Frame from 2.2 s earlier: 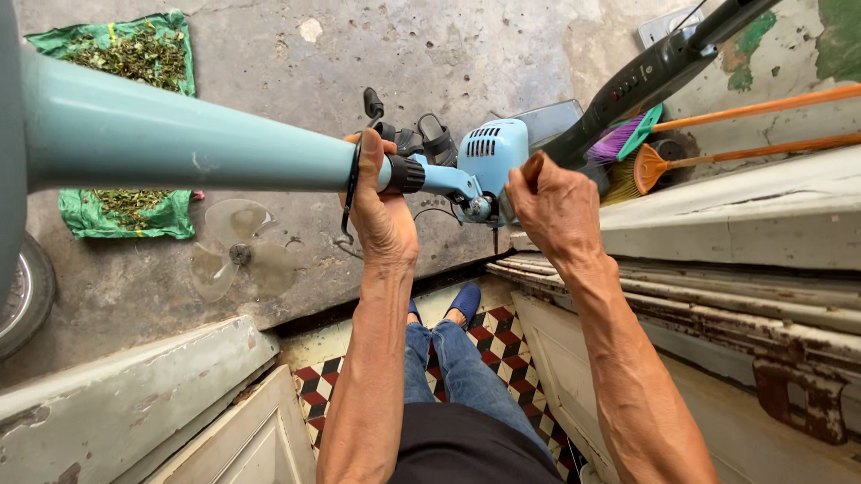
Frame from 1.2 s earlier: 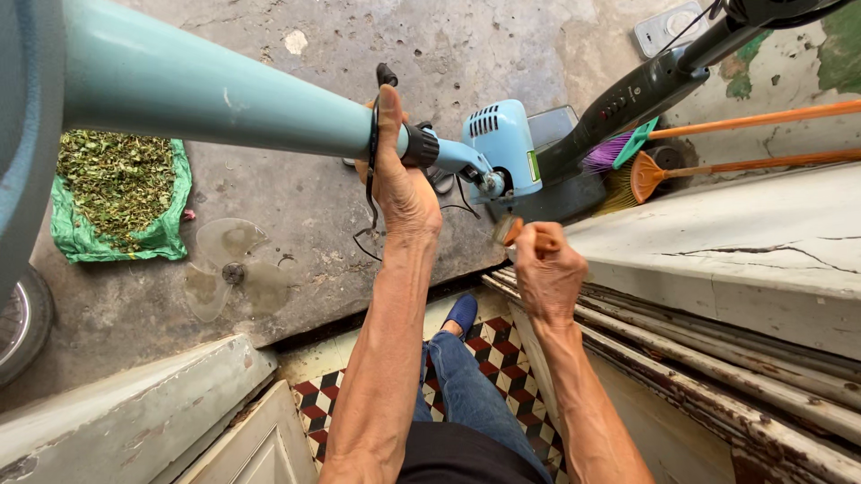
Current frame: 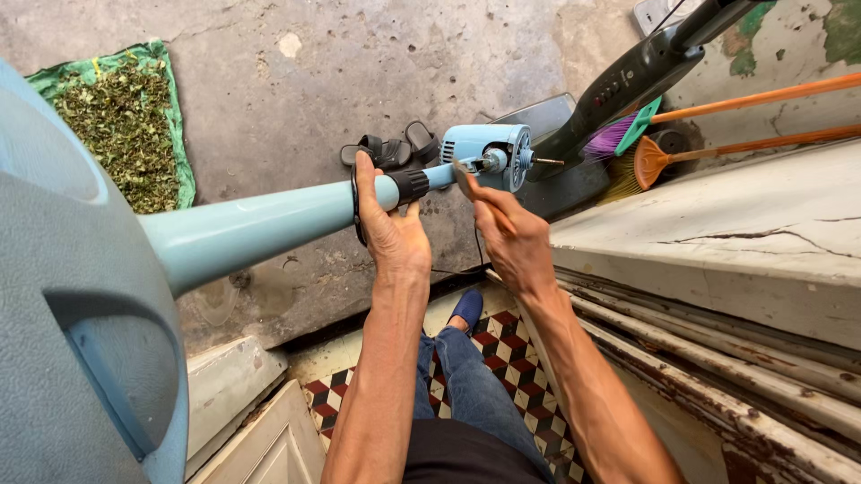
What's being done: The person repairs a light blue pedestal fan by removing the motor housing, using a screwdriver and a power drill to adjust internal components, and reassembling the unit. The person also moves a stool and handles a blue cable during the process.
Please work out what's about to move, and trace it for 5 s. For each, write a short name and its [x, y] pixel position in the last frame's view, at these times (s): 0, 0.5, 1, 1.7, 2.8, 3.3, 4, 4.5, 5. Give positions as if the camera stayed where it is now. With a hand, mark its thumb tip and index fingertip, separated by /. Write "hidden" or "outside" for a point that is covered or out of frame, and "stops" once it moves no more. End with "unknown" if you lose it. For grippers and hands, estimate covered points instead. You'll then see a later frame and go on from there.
light blue pedestal fan: [282, 219] [280, 233] [271, 241] [255, 265] [233, 296] [246, 313] [247, 349] [238, 349] [224, 351]
orange-handled paintbrush: [482, 196] [500, 168] [481, 205] [495, 174] [493, 201] [489, 227] [542, 213] [508, 204] [521, 181]
left hand: [366, 164]/[373, 157] [354, 183]/[363, 169] [343, 192]/[351, 189] [343, 211]/[356, 194] [294, 241]/[308, 234] [290, 254]/[322, 250] [276, 299]/[314, 293] [281, 297]/[309, 288] [277, 300]/[298, 290]
right hand: [482, 205]/[479, 185] [483, 164]/[484, 163] [488, 219]/[485, 205] [496, 170]/[495, 168] [497, 240]/[495, 220] [501, 253]/[497, 239] [555, 208]/[551, 210] [517, 197]/[512, 201] [516, 179]/[513, 185]

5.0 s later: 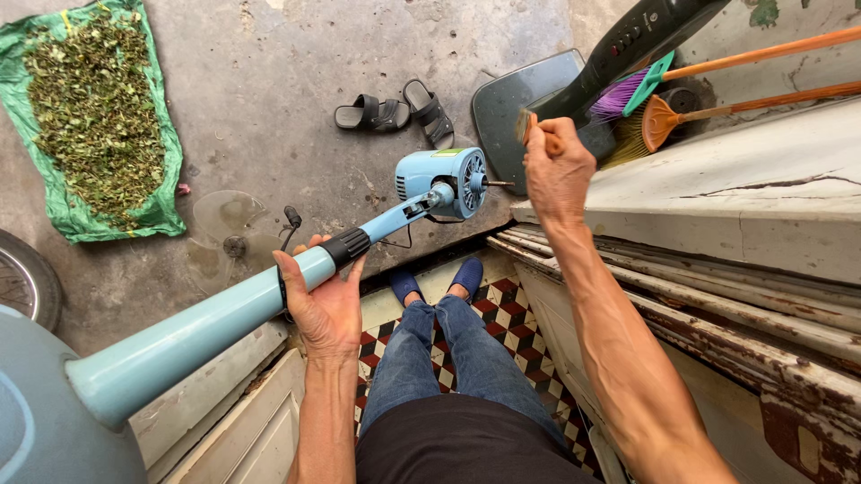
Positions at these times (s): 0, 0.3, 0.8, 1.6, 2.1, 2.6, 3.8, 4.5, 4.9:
light blue pedestal fan: [226, 313] [220, 316] [205, 309] [97, 127] [101, 154] [260, 177] outside outside outside
orange-handled paintbrush: [537, 133] [540, 140] [463, 186] [545, 216] [551, 281] [538, 426] hidden hidden hidden
left hand: [280, 259]/[301, 250] [282, 265]/[302, 252] [290, 263]/[310, 235] [117, 163]/[190, 132] [107, 201]/[213, 166] [318, 191]/[324, 200] outside outside outside
right hand: [532, 130]/[528, 138] [535, 129]/[536, 137] [478, 178]/[478, 180] [549, 209]/[550, 219] [532, 268]/[518, 268] [531, 406]/[514, 392] outside outside outside

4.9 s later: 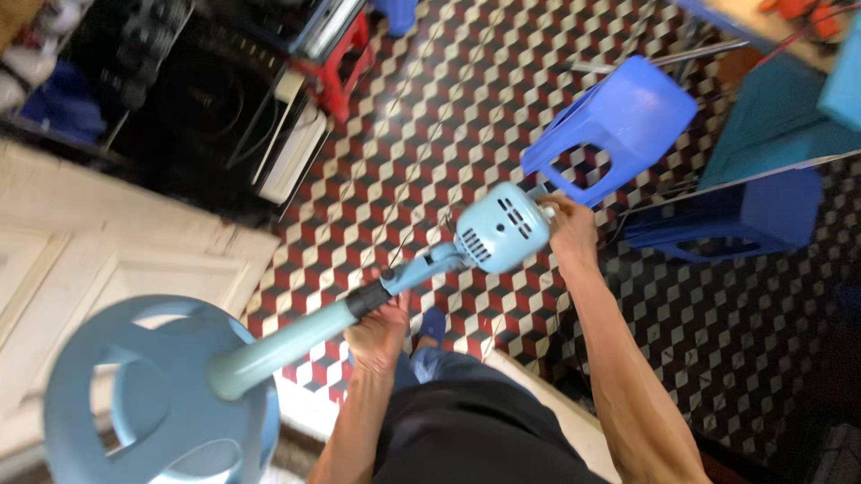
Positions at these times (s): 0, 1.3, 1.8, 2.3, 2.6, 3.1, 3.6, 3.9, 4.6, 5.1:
light blue pedestal fan: [307, 336] outside outside outside outside outside outside outside outside outside
left hand: [347, 291]/[361, 280] outside outside outside outside outside outside outside outside outside
right hand: [549, 207]/[537, 205] outside outside outside outside outside outside outside outside outside

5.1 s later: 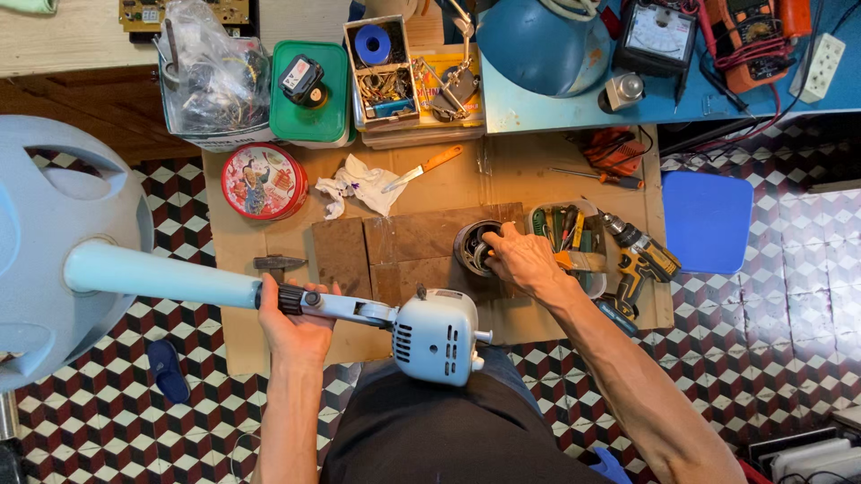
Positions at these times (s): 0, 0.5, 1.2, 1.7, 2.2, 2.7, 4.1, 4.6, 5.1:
light blue pedestal fan: [202, 284] [197, 300] [202, 314] [200, 304] [203, 290] [201, 281] [200, 284] [227, 263] [246, 264]
orange-handled paintbrush: [555, 258] [553, 214] [555, 283] [529, 306] [550, 190] [559, 189] hidden hidden hidden
small white tin of screws: [486, 251] [515, 135] [521, 112] stops
small round dark metal piece: hidden [488, 235] [489, 235] [500, 229] [525, 110] [583, 108] stops
left hand: [261, 275]/[290, 284] [253, 286]/[283, 291] [256, 296]/[284, 302] [256, 289]/[283, 298] [261, 278]/[287, 287] [261, 271]/[287, 279] [247, 269]/[280, 273] [276, 232]/[307, 238] [316, 229]/[336, 236]
right hand: [488, 261]/[488, 238] [525, 138]/[537, 146] [476, 246]/[497, 245] [511, 234]/[510, 257] [538, 103]/[540, 127] [590, 109]/[590, 121] [524, 272]/[517, 268] [548, 242]/[528, 245] [575, 228]/[544, 244]

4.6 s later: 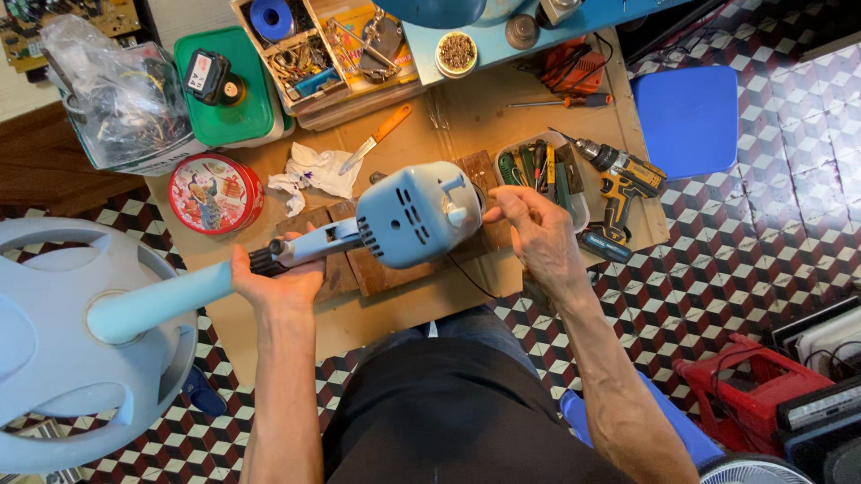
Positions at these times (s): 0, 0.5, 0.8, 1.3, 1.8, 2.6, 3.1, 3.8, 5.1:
light blue pedestal fan: [191, 292] [203, 292] [230, 283] [257, 293] [240, 277] [245, 271] [239, 270] [272, 258] [294, 238]
orange-handled paintbrush: hidden hidden hidden hidden hidden hidden hidden [543, 270] [613, 169]
left hand: [234, 248]/[267, 246] [272, 235]/[297, 236] [298, 235]/[321, 234] [314, 243]/[338, 245] [305, 229]/[326, 235] [333, 249]/[360, 240] [254, 248]/[284, 231] [283, 241]/[309, 227] [506, 230]/[466, 146]
right hand: [505, 194]/[489, 201] [527, 174]/[507, 196] [508, 192]/[523, 229] [485, 206]/[503, 219] [478, 196]/[493, 210] [493, 191]/[504, 191] [499, 188]/[509, 185] [536, 165]/[546, 166] [714, 151]/[661, 142]

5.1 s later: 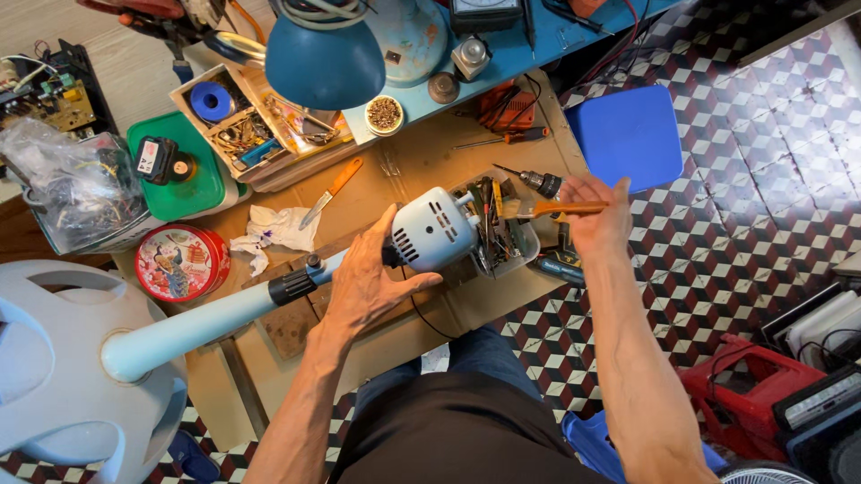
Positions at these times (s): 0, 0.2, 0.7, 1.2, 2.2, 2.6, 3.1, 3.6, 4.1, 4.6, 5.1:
light blue pedestal fan: [222, 317] [237, 306] [253, 286] [213, 313] [204, 322] stops
orange-handled paintbrush: [541, 208] [530, 211] [513, 255] stops
yellow and black cordless drill: [554, 215] [554, 215] [568, 217] [670, 232] [483, 281] [489, 235] [463, 218] [455, 229] [459, 224] [454, 223] [463, 228]
left hand: [436, 283]/[390, 207] [438, 276]/[394, 205] [442, 276]/[403, 197] [435, 280]/[399, 198] [433, 284]/[397, 202] [434, 283]/[398, 201] [434, 281]/[397, 202] [436, 281]/[401, 202] [435, 282]/[391, 199] [434, 283]/[380, 196] [414, 259]/[372, 190]
right hand: [633, 182]/[587, 177] [591, 202]/[564, 196] [555, 226]/[560, 224] [647, 233]/[661, 223] [433, 323]/[435, 268] [459, 300]/[479, 254] [433, 288]/[428, 225] [415, 298]/[419, 241] [421, 297]/[423, 236] [417, 296]/[419, 233] [429, 297]/[433, 236]

